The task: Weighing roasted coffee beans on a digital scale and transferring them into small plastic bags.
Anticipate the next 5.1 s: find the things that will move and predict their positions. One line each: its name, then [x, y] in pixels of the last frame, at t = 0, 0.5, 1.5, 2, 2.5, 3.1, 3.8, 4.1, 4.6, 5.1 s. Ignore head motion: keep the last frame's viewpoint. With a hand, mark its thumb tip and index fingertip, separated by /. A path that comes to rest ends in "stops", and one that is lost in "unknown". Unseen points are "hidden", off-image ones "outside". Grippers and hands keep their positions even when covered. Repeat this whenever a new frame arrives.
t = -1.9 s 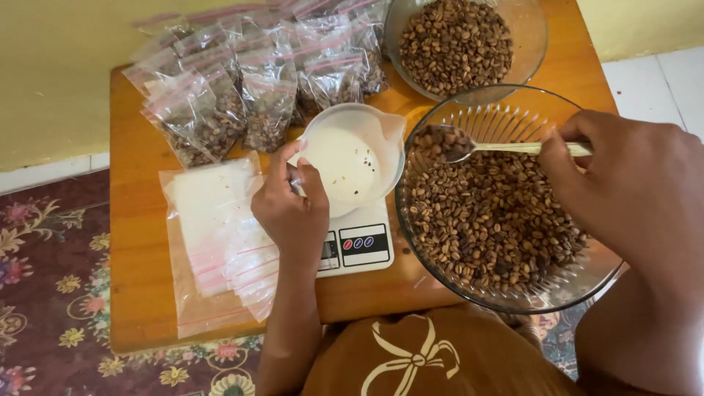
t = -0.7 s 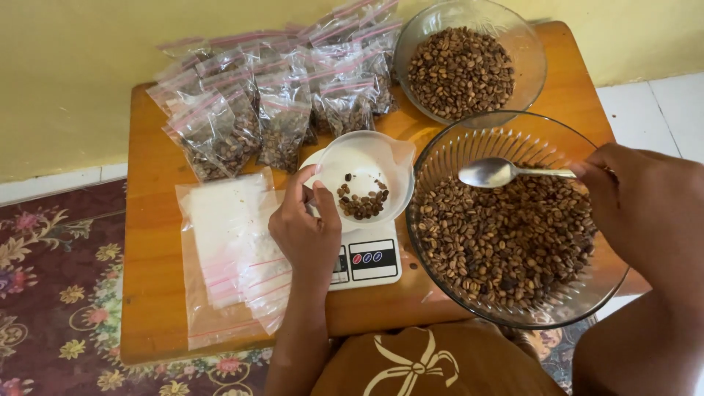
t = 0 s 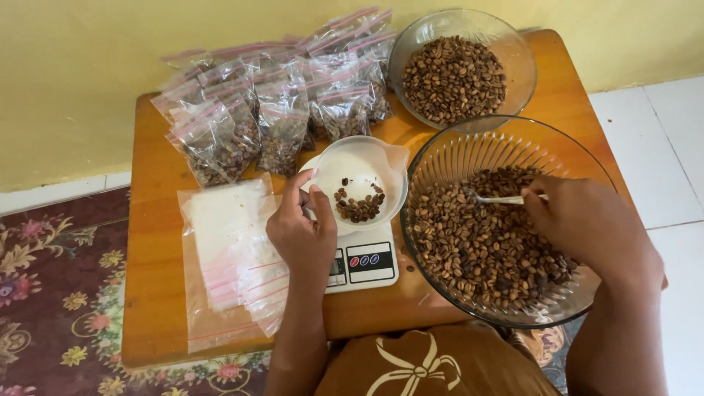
metal spoon: [500, 200] [513, 186] [505, 165] [491, 200] [507, 185] [407, 164] [487, 185] [496, 195] [516, 181] [445, 162]
right hand: [530, 191]/[546, 208] [567, 184]/[576, 205] [566, 175]/[570, 185] [526, 197]/[542, 217] [561, 185]/[575, 211] [456, 166]/[479, 174] [532, 178]/[531, 186] [534, 185]/[551, 208] [572, 178]/[578, 196] [505, 149]/[525, 164]

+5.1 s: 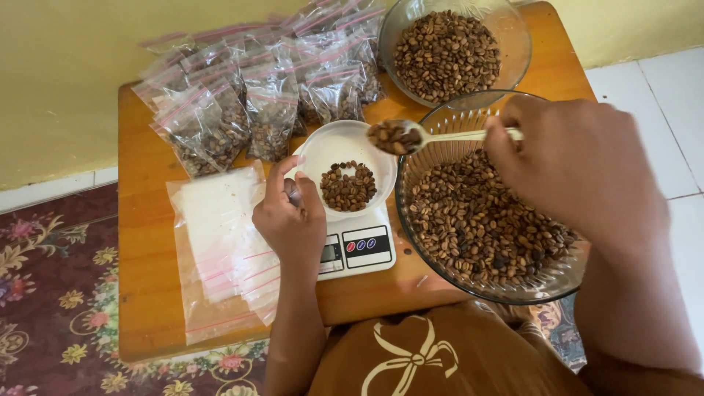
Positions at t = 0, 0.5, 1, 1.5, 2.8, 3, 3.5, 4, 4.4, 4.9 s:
metal spoon: [440, 137] [407, 129] [504, 156] [496, 178] [462, 169] stops
small clear zip bag: hidden hidden hidden [236, 239] [384, 147] [422, 137] [437, 151] [483, 194] [485, 179] [499, 163]
left hand: [298, 174]/[302, 163] [298, 174]/[302, 163] [294, 173]/[299, 160] [241, 203]/[229, 188] [381, 170]/[326, 148] [420, 168]/[378, 142] [433, 173]/[392, 134] [489, 204]/[476, 178] [460, 192]/[470, 169] [449, 221]/[506, 199]
right hand: [502, 120]/[523, 136] [464, 129]/[486, 139] [581, 158]/[584, 179] [527, 178]/[538, 168] [473, 224]/[454, 171] [466, 222]/[454, 183] [477, 195]/[480, 186] [493, 170]/[497, 180] [487, 175]/[495, 186] [496, 181]/[508, 183]

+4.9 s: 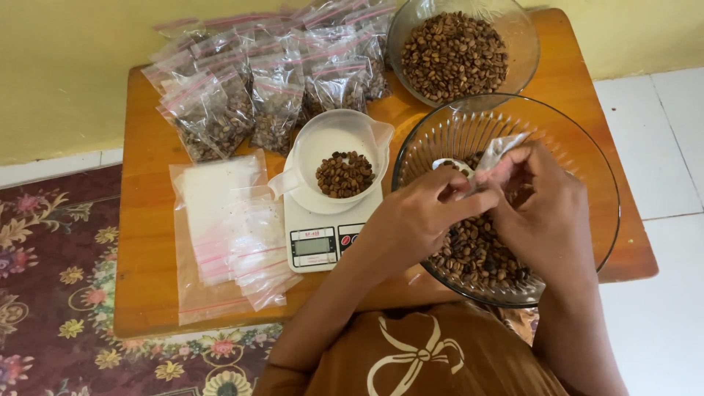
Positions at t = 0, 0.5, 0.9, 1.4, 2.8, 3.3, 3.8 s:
small clear zip bag: [491, 163] [487, 175] [465, 153] [450, 173] [459, 174] [477, 160] [471, 164]
left hand: [439, 218]/[495, 198] [413, 174]/[459, 161] [460, 189]/[480, 175] [404, 156]/[404, 147] [453, 195]/[436, 175] [303, 160]/[278, 134] [290, 149]/[287, 157]
right hand: [486, 181]/[498, 183] [502, 179]/[485, 187] [512, 184]/[488, 187] [490, 185]/[471, 173] [461, 194]/[478, 171] [479, 173]/[509, 133] [478, 176]/[490, 136]

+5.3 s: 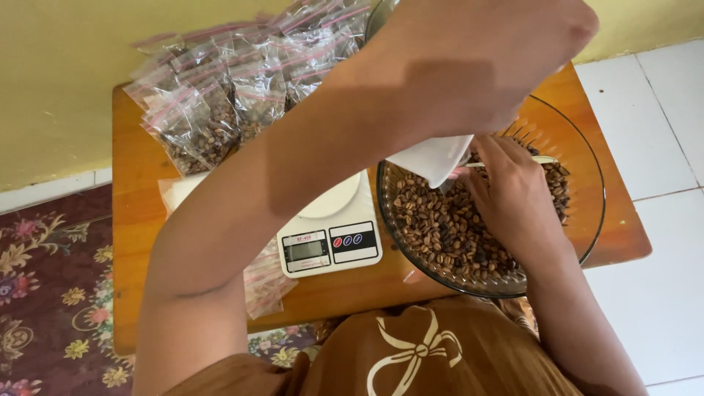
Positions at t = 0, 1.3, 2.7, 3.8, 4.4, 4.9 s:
clear plastic measuring cup: [431, 148] [427, 92] [301, 151] [295, 153] stops
small clear zip bag: [460, 176] hidden [461, 146] [453, 124] [449, 159] [443, 164]
left hand: [457, 63]/[510, 66] [577, 67]/[594, 51] [308, 171]/[297, 153] [428, 156]/[438, 122] [432, 164]/[438, 149] [421, 158]/[430, 146]
right hand: [468, 172]/[463, 147] [478, 171]/[486, 173] [464, 149]/[487, 114] [461, 163]/[476, 147] [483, 146]/[488, 153] [482, 149]/[484, 142]

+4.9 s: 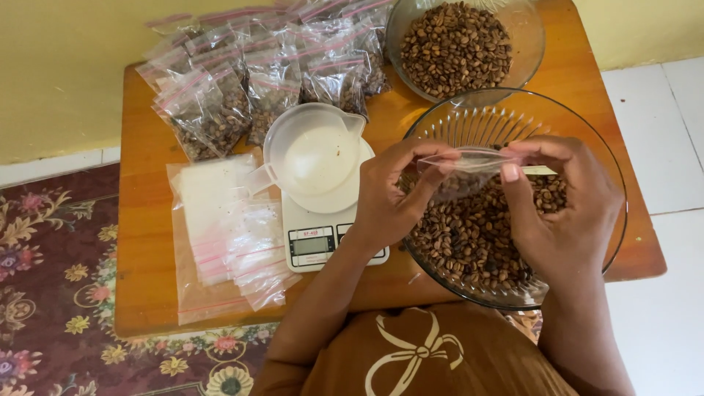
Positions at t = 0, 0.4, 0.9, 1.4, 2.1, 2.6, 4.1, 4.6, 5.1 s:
small clear zip bag: [468, 172] [468, 180] [469, 187] [470, 190] [470, 185] [457, 190] [471, 178] [471, 186] [470, 195]
left hand: [446, 164]/[455, 152] [461, 173]/[458, 161] [459, 171]/[462, 166] [464, 176]/[462, 176] [448, 166]/[456, 171] [435, 165]/[449, 174] [444, 168]/[445, 157] [452, 178]/[454, 176] [463, 185]/[461, 181]
right hand: [512, 159]/[514, 151] [512, 155]/[511, 166] [482, 166]/[486, 172] [498, 180]/[490, 181] [523, 174]/[502, 177] [469, 177]/[479, 184] [504, 158]/[508, 163] [479, 175]/[482, 174] [479, 182]/[480, 183]

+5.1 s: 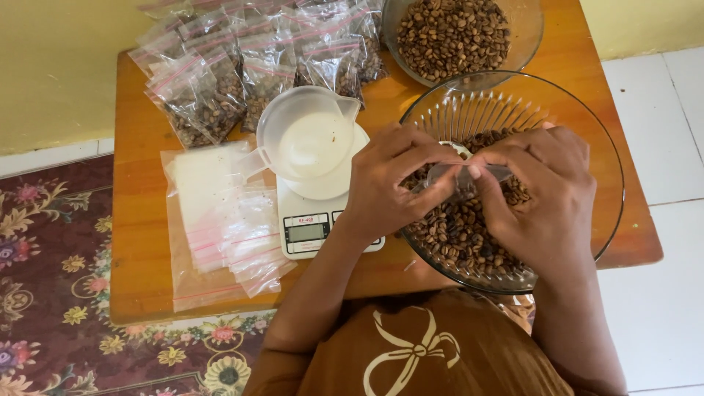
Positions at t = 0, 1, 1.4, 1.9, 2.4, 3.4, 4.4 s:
small clear zip bag: [464, 176] [447, 175] [456, 163] [459, 158] [477, 161] [248, 71] [248, 71]
left hand: [457, 164]/[455, 158] [455, 162]/[457, 158] [444, 152]/[448, 148] [420, 151]/[446, 146] [438, 154]/[449, 154] [207, 71]/[178, 25] [210, 166]/[209, 154]
right hand: [473, 161]/[474, 162] [479, 160]/[477, 163] [490, 142]/[494, 154] [497, 136]/[507, 142] [522, 147]/[541, 140] [526, 138]/[527, 125] [509, 167]/[523, 144]

